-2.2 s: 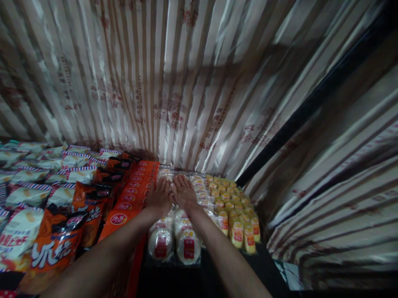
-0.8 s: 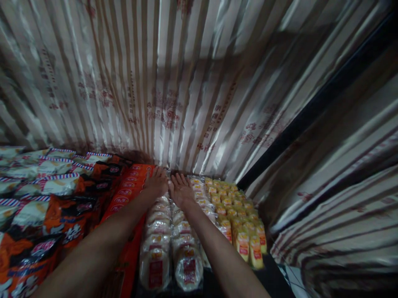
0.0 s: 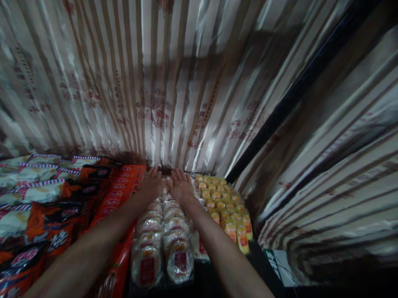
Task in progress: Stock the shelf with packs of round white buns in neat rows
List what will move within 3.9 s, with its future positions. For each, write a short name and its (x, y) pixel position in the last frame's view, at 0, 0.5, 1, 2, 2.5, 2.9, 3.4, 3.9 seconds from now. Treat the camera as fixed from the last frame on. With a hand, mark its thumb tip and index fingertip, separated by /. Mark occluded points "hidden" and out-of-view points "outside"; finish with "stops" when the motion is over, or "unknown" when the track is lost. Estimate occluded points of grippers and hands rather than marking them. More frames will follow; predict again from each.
left hand: (163, 181)/(162, 174) (176, 194)/(176, 184) (170, 194)/(166, 183) (163, 201)/(159, 190) unknown
right hand: (169, 179)/(173, 173) (177, 184)/(181, 178) (174, 188)/(176, 181) (168, 198)/(170, 188) (166, 208)/(167, 196) (164, 206)/(167, 195) (176, 209)/(179, 196) (196, 260)/(195, 230)

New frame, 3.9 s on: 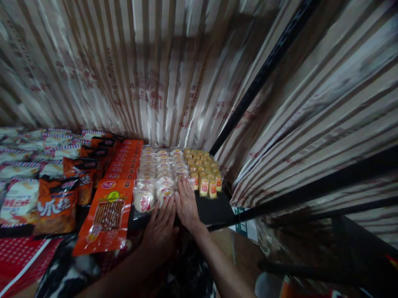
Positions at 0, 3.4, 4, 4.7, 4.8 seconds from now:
round white bun pack with red label: hidden (144, 263) (148, 255) (149, 238) (150, 238)
left hand: (174, 225)/(177, 203) (137, 268)/(136, 258) (139, 262)/(141, 250) (137, 243)/(138, 229) (138, 242)/(139, 228)

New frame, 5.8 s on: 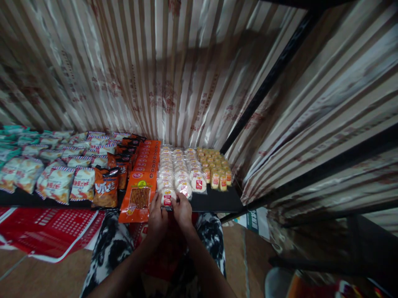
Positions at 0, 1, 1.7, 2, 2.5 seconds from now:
round white bun pack with red label: (167, 198) (167, 194) (166, 191) stops
right hand: (174, 199)/(175, 193) (181, 193)/(181, 182) stops

